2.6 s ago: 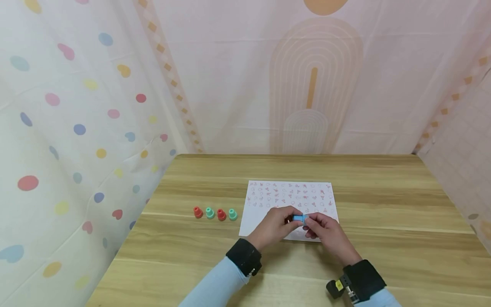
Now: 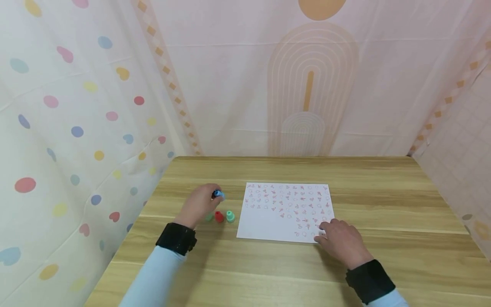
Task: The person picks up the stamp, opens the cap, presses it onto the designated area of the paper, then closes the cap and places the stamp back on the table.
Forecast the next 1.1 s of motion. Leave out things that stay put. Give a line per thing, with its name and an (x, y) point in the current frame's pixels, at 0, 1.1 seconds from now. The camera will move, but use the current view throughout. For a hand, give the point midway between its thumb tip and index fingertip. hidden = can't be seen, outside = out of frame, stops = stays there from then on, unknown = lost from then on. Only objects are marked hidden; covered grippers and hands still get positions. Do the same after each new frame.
blue stamp: (219, 194) (178, 208)
blue stamp cap: (223, 196) (180, 209)
left hand: (212, 196) (171, 211)

